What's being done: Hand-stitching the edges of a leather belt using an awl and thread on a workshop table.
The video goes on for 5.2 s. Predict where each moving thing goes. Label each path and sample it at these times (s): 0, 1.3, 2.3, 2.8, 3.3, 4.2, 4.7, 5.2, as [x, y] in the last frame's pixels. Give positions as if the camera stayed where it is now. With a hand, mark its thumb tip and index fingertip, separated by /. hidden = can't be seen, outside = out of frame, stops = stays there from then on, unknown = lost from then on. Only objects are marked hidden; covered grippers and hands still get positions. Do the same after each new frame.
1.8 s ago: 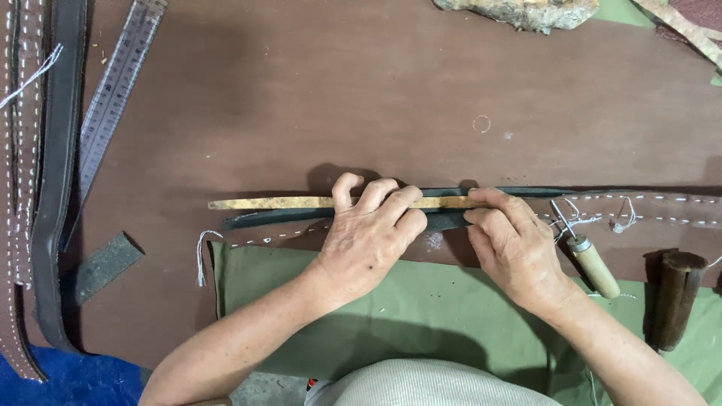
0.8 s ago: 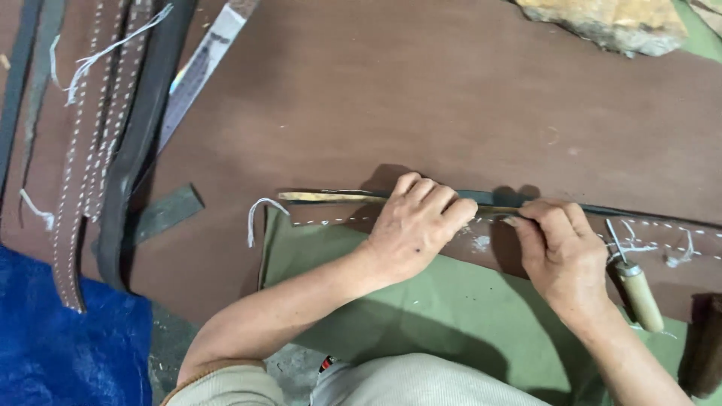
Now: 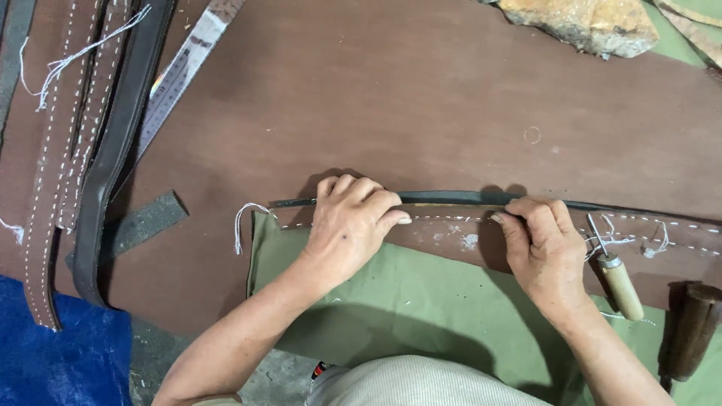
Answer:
brown leather belt with white stitching: [578, 228] [593, 225] [575, 224] [581, 221] [581, 220] [580, 217] [577, 218] [565, 215]
awl with light wooden handle: [617, 282] [617, 282] [607, 267] [613, 273] [633, 321] [641, 269] stops
left hand: [407, 214]/[394, 208] [440, 198]/[437, 172] [526, 213]/[518, 211] [538, 214]/[560, 214] [526, 209]/[569, 212] [524, 205]/[563, 208] [521, 206]/[560, 209] [527, 203]/[561, 206]
right hand: [505, 215]/[511, 209] [498, 207]/[503, 190] [588, 273]/[621, 257] [608, 274]/[592, 270] [627, 332]/[625, 298] [624, 279]/[635, 249] [626, 276]/[634, 249] [646, 227]/[624, 240]

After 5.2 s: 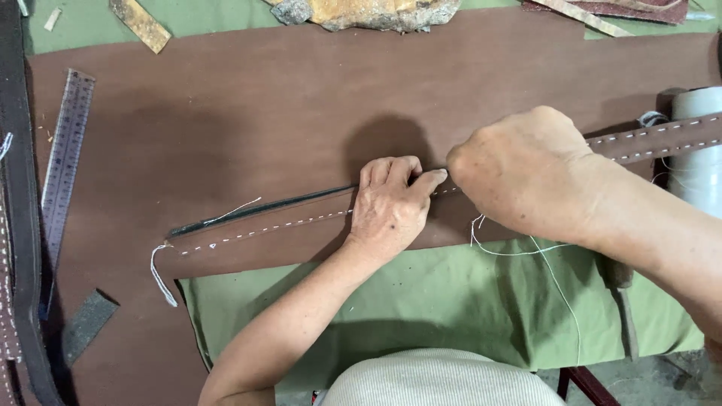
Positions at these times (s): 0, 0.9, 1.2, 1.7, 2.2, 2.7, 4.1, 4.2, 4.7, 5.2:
brown leather belt with white stitching: [447, 180] [472, 181] [471, 187] [467, 179] [469, 179] [468, 178] [502, 186] [501, 187] [504, 194] [495, 198]
awl with light wooden handle: [515, 201] [489, 199] [485, 194] [563, 179] [555, 168] [550, 168] [481, 176] [481, 179] [490, 182] [490, 182]
chisel with thick dark wooden handle: [614, 268] [614, 268] [614, 268] [614, 268] [614, 268] [614, 268] [623, 254] [621, 253] outside [567, 239]
left hand: [415, 181]/[438, 174] [466, 185]/[470, 178] [470, 183]/[474, 178] [457, 186]/[451, 173] [456, 189]/[449, 167] [454, 189]/[449, 167] [496, 193]/[492, 170] [497, 196]/[491, 174] [501, 199]/[497, 175] [488, 194]/[494, 184]
right hand: [501, 170]/[493, 186] [463, 225]/[493, 179] [512, 265]/[599, 167] [527, 177]/[527, 162] [516, 164]/[515, 158] [511, 169]/[506, 180] [598, 274]/[637, 253] [604, 276]/[635, 257] outside [596, 245]/[592, 189]

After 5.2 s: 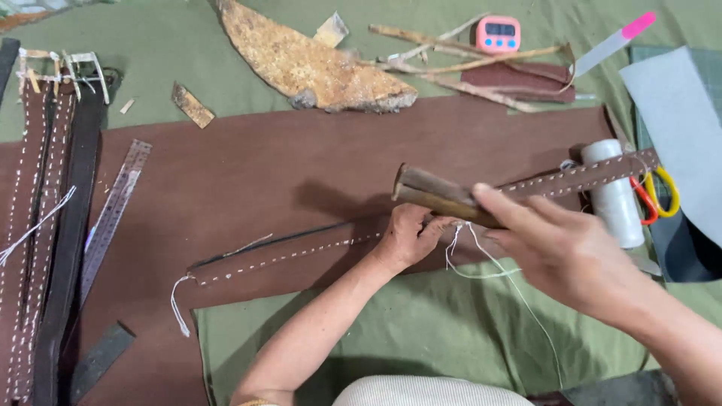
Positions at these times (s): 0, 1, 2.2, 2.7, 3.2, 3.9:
brown leather belt with white stitching: [453, 219] [437, 214] stops
awl with light wooden handle: [445, 203] [447, 203] [476, 219] [420, 248] [482, 190] [448, 258]
chisel with thick dark wooden handle: [474, 208] [536, 259] [527, 247] stops
left hand: [448, 217]/[451, 208] [458, 218]/[452, 197] [416, 239]/[418, 210] [417, 243]/[416, 218] [419, 240]/[418, 212] [419, 223]/[415, 223]
right hand: [515, 233]/[497, 190] [547, 281]/[564, 257] [487, 226]/[501, 228] [417, 251]/[414, 234] [476, 189]/[487, 187] [427, 245]/[427, 228]

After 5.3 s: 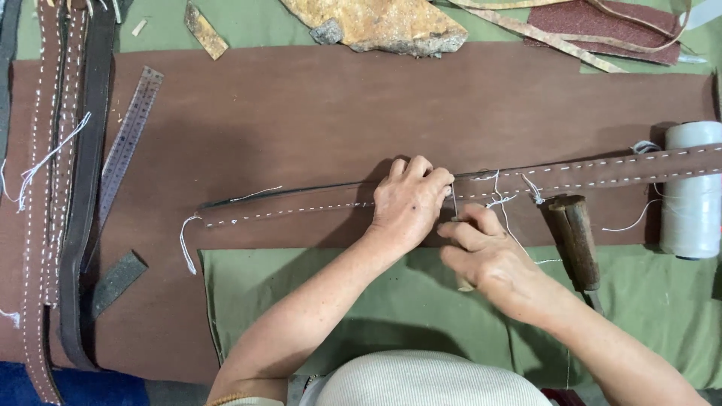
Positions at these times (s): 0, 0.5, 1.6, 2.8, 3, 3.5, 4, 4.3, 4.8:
awl with light wooden handle: [461, 248] [516, 192] [471, 250] [488, 248] [486, 243] [476, 240] [477, 243] stops
right hand: [454, 262]/[447, 264] [504, 197]/[519, 185] [432, 239]/[445, 248] [494, 245]/[477, 213] [483, 244]/[469, 219] [465, 246]/[473, 216] [474, 248]/[471, 222] [470, 249]/[474, 224] [478, 234]/[463, 232]

